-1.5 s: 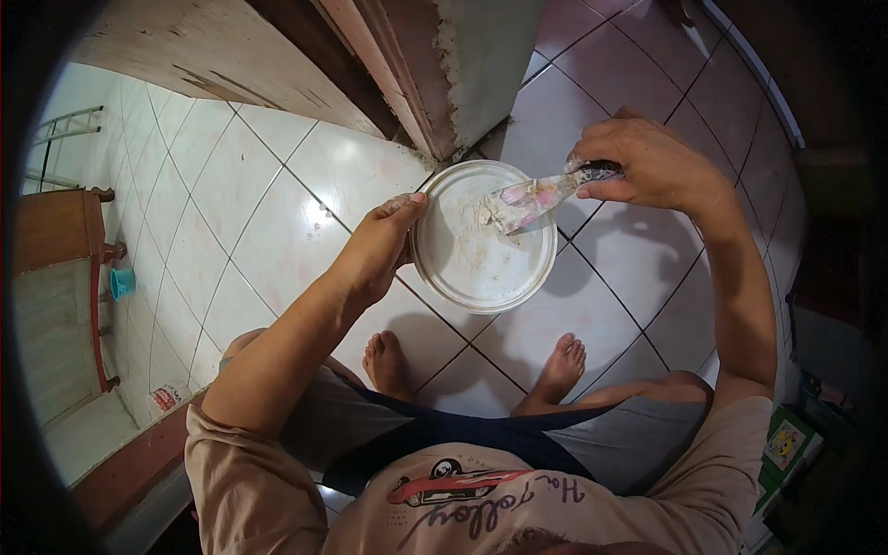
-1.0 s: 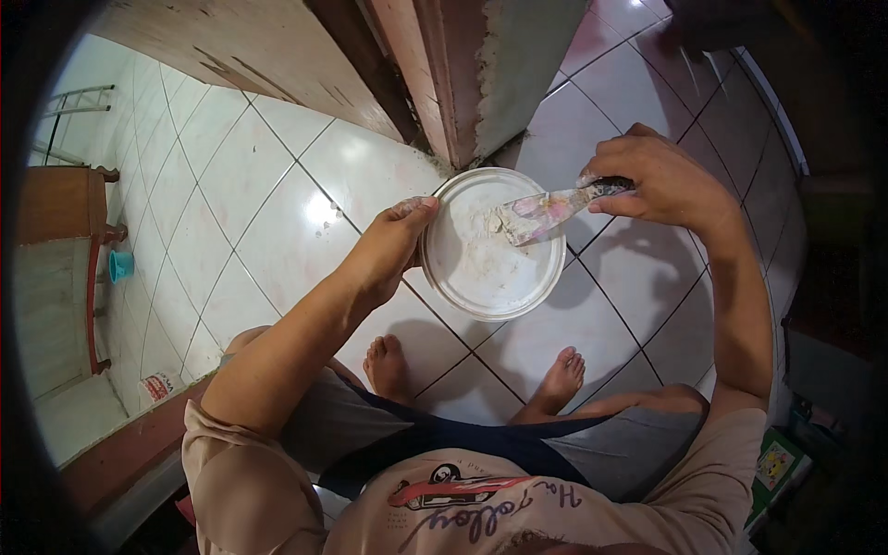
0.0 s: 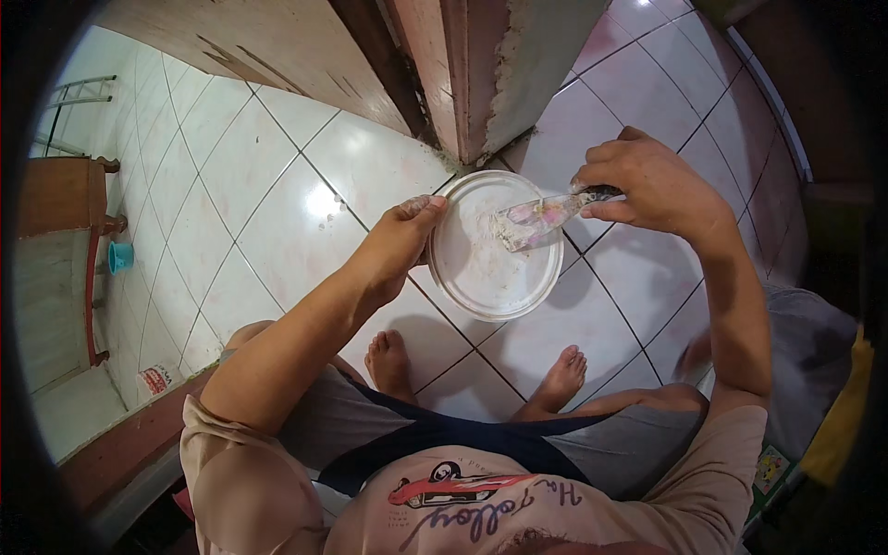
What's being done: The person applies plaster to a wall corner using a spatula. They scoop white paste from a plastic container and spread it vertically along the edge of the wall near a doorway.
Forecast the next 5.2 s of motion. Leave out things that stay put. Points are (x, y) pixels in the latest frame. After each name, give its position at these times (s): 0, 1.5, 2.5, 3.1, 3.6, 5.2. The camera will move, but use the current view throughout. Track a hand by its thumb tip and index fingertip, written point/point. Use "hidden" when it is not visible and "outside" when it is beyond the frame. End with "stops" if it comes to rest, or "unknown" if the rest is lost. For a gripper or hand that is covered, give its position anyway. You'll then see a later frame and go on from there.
round white plastic lid: (494, 246) (487, 259) (503, 293) (503, 292) (504, 292) (492, 264)
black-handled putty knife: (562, 210) (567, 175) (531, 154) (528, 140) (543, 147) (589, 153)
left hand: (441, 196)/(456, 214) (444, 215)/(454, 226) (469, 240)/(471, 255) (468, 241)/(467, 254) (463, 240)/(465, 254) (448, 217)/(456, 233)
right hand: (595, 214)/(593, 190) (597, 190)/(597, 165) (553, 162)/(555, 153) (545, 145)/(550, 140) (555, 151)/(559, 143) (624, 172)/(620, 145)

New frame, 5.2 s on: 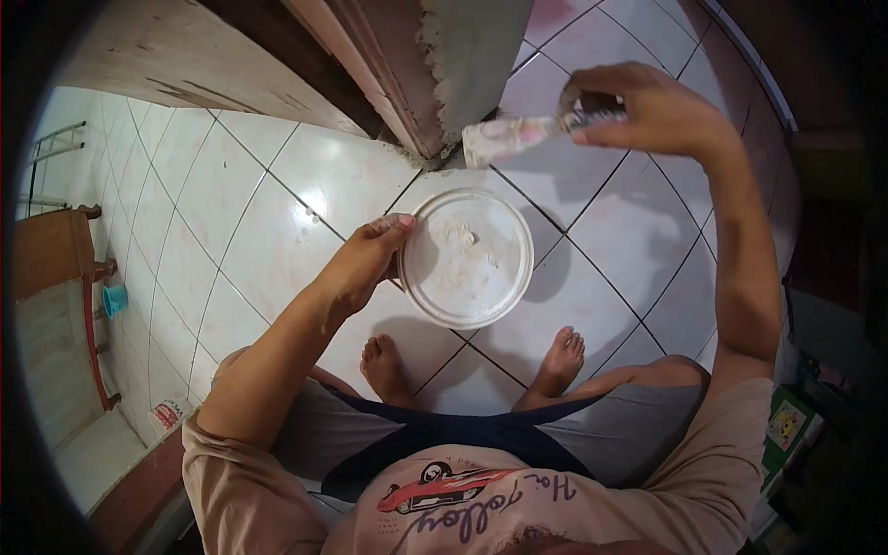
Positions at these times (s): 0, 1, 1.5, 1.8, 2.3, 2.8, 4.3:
round white plastic lid: (465, 258) (480, 214) (466, 191) (481, 196) (489, 206) (495, 252) (488, 294)
black-handled putty knife: (547, 129) (562, 209) (553, 207) (523, 221) (550, 197) (579, 176) (561, 151)
left hand: (412, 217)/(425, 231) (413, 188)/(431, 193) (395, 183)/(417, 185) (408, 188)/(428, 189) (415, 191)/(433, 193) (437, 196)/(449, 213) (454, 233)/(460, 250)
right hand: (587, 143)/(580, 115) (598, 222)/(593, 195) (584, 228)/(580, 198) (559, 240)/(558, 213) (584, 214)/(584, 184) (620, 188)/(611, 158) (594, 155)/(586, 138)

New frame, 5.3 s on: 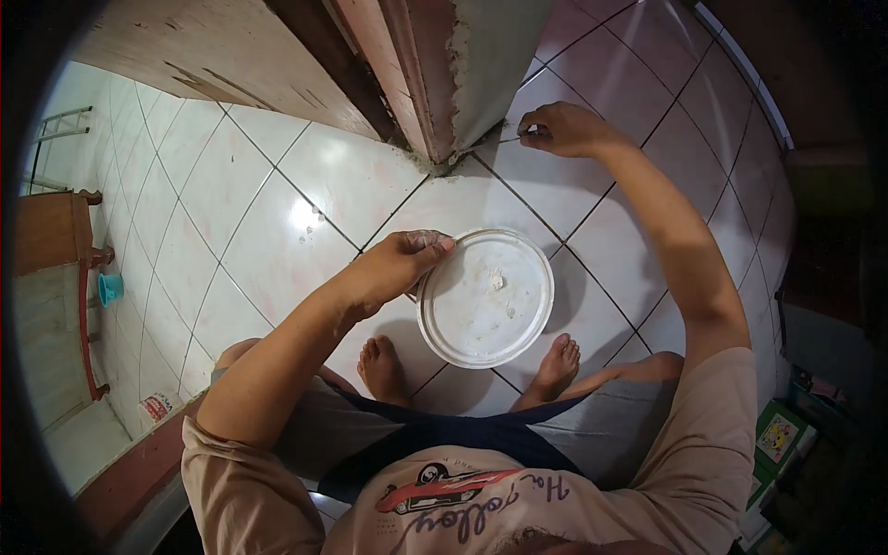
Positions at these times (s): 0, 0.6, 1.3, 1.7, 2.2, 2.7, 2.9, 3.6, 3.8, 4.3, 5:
round white plastic lid: (484, 297) (482, 296) (483, 296) (481, 295) (490, 294) (514, 289) (517, 302) (508, 321) (499, 299) (493, 266) (484, 280)
black-handled putty knife: (512, 139) (506, 121) (501, 140) (501, 138) (536, 131) (576, 142) (579, 128) (627, 25) (652, 20) (757, 81) outside
left hand: (453, 243)/(459, 261) (447, 241)/(451, 255) (448, 240)/(449, 254) (447, 237)/(446, 251) (453, 238)/(456, 249) (470, 224)/(478, 237) (468, 232)/(476, 244) (458, 241)/(474, 255) (450, 216)/(467, 232) (430, 190)/(449, 209) (434, 204)/(451, 223)
right hand: (528, 141)/(530, 135) (526, 115)/(527, 110) (521, 134)/(523, 127) (527, 132)/(527, 126) (562, 134)/(564, 129) (601, 152)/(609, 150) (606, 144)/(615, 142) (707, 78)/(713, 63) (731, 90)/(736, 76) (747, 194)/(753, 134) (675, 71)/(686, 13)

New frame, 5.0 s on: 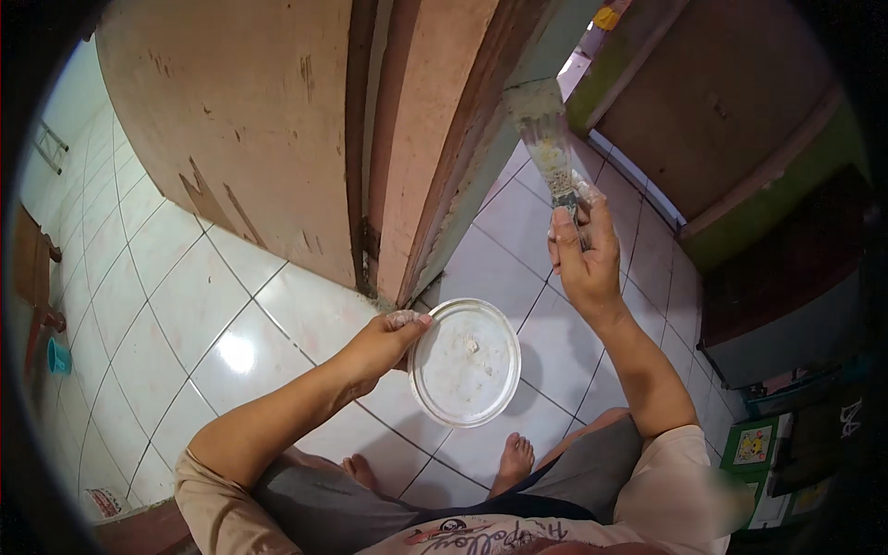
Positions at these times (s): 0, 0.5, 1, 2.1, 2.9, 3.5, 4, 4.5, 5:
round white plastic lid: (465, 362) (449, 362) (433, 374) (377, 326) (403, 344) (419, 360) (418, 354) (428, 358) (430, 361)
black-handled putty knife: (556, 169) (516, 230) (484, 232) (496, 285) (487, 310) (485, 306) (494, 305) (493, 315) (490, 318)
left hand: (428, 315)/(436, 330) (415, 315)/(420, 332) (346, 355)/(364, 359) (300, 326)/(317, 327) (328, 329)/(343, 334) (353, 334)/(362, 346) (348, 329)/(357, 340) (363, 330)/(375, 343) (367, 333)/(379, 345)
right hand: (557, 216)/(562, 185) (529, 266)/(534, 251) (504, 265)/(508, 255) (528, 292)/(525, 276) (518, 317)/(509, 295) (519, 303)/(506, 285) (530, 302)/(518, 280) (526, 309)/(512, 289) (524, 313)/(510, 294)

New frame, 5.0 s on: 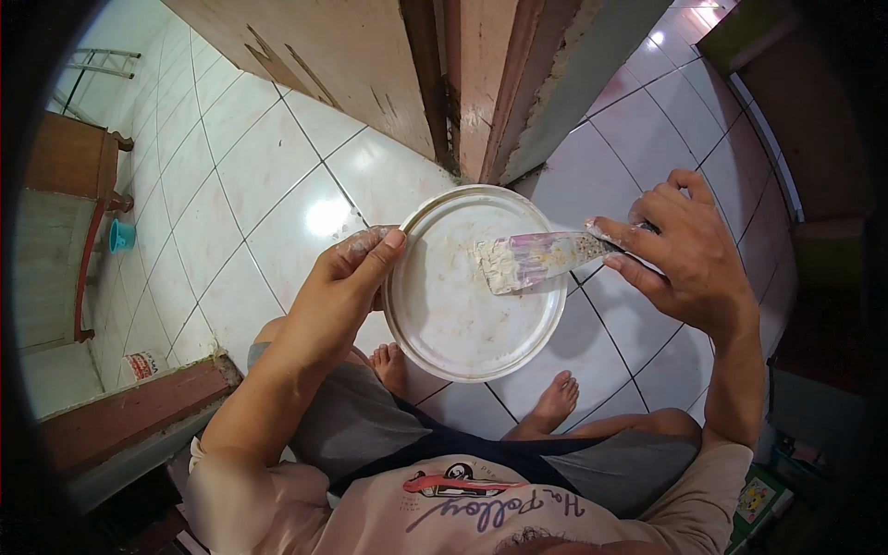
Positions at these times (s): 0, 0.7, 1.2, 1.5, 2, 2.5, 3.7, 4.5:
black-handled putty knife: (572, 251) (568, 252) (559, 255) (555, 253) (551, 260) (544, 283) (579, 175) (568, 169)
left hand: (397, 230)/(418, 245) (403, 237)/(421, 246) (408, 242)/(426, 251) (406, 239)/(424, 250) (411, 243)/(426, 255) (411, 239)/(428, 253) (385, 240)/(399, 248) (374, 241)/(390, 247)
right hand: (618, 261)/(608, 227) (613, 264)/(603, 230) (601, 268)/(586, 232) (600, 263)/(583, 234) (597, 261)/(577, 242) (587, 283)/(570, 254) (602, 189)/(601, 177) (593, 179)/(591, 169)

